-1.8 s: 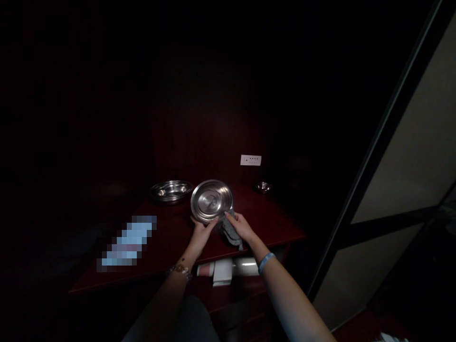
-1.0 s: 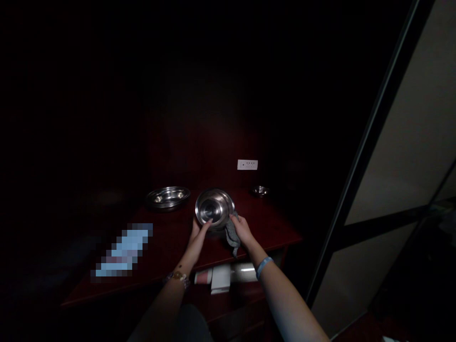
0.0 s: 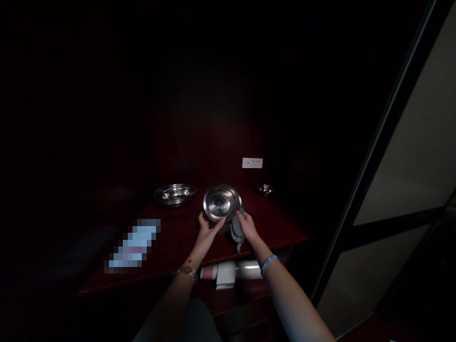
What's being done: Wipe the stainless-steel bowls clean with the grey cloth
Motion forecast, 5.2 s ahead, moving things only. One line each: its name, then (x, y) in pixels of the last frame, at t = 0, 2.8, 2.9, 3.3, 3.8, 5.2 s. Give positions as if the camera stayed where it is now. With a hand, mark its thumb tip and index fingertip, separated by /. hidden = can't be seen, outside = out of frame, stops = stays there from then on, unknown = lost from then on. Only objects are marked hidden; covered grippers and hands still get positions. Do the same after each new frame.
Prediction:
grey cloth: (237, 230) (236, 233) (235, 233) (233, 235) (236, 231) (244, 219)
right hand: (236, 211)/(235, 217) (236, 212)/(233, 219) (234, 213)/(230, 219) (230, 216)/(226, 221) (239, 211)/(237, 218) (255, 208)/(254, 207)

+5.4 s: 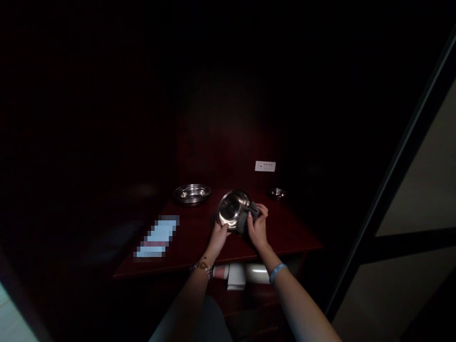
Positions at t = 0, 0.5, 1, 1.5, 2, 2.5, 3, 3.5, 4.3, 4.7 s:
grey cloth: (247, 216) (230, 216) (231, 216) (231, 229) (236, 216) (235, 218) (236, 225) (232, 223) (239, 220) (236, 219)
right hand: (251, 215)/(256, 207) (237, 228)/(232, 211) (237, 227)/(229, 217) (228, 239)/(222, 218) (238, 227)/(228, 216) (238, 229)/(231, 213) (233, 229)/(226, 216) (231, 233)/(228, 218) (240, 224)/(231, 213) (240, 227)/(232, 212)

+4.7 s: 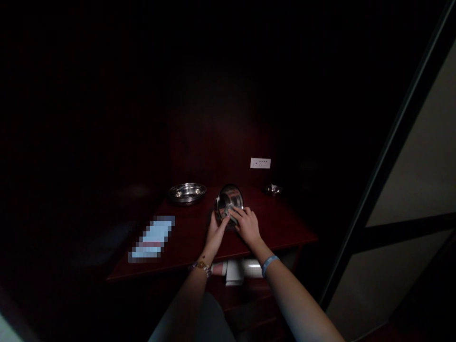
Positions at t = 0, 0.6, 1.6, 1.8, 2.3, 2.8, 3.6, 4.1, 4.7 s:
right hand: (237, 224)/(229, 210) (233, 228)/(228, 213) (228, 231)/(222, 215) (235, 227)/(227, 211) (239, 226)/(231, 210) (236, 227)/(228, 213) (230, 229)/(224, 216) (234, 227)/(228, 212) (234, 228)/(226, 213)

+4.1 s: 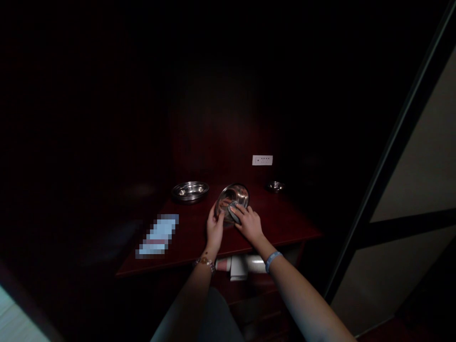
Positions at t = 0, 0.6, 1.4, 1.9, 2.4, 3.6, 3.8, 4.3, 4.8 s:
grey cloth: (234, 213) (232, 216) (238, 210) (237, 212) (234, 220) (231, 217) (243, 215) (247, 220) (241, 221)
right hand: (237, 224)/(231, 209) (237, 225)/(229, 210) (241, 219)/(234, 206) (240, 220)/(236, 207) (237, 226)/(227, 214) (236, 226)/(227, 214) (250, 212)/(242, 209) (250, 206)/(247, 203) (247, 217)/(247, 217)

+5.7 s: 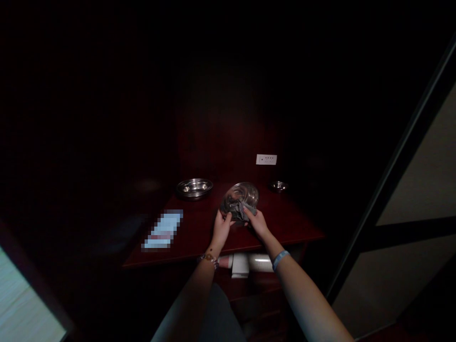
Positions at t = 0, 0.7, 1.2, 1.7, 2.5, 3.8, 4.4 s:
left hand: (232, 211)/(228, 204) (233, 211)/(227, 200) (241, 215)/(235, 203) (237, 213)/(230, 200) (233, 209)/(229, 198) (236, 212)/(231, 203) (235, 213)/(233, 205)

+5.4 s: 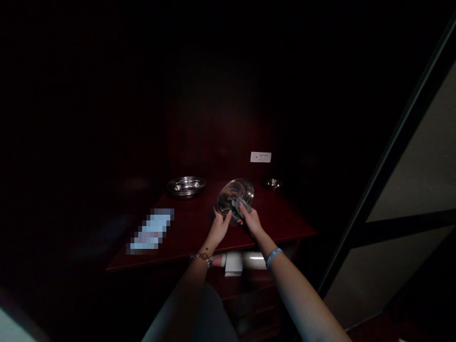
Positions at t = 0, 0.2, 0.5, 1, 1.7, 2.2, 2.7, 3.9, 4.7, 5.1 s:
left hand: (231, 211)/(224, 204) (229, 210)/(223, 201) (220, 206)/(218, 199) (229, 210)/(225, 203) (227, 210)/(219, 197) (229, 212)/(228, 207) (224, 209)/(218, 196) (225, 209)/(221, 202) (228, 211)/(223, 203) (224, 210)/(214, 198)

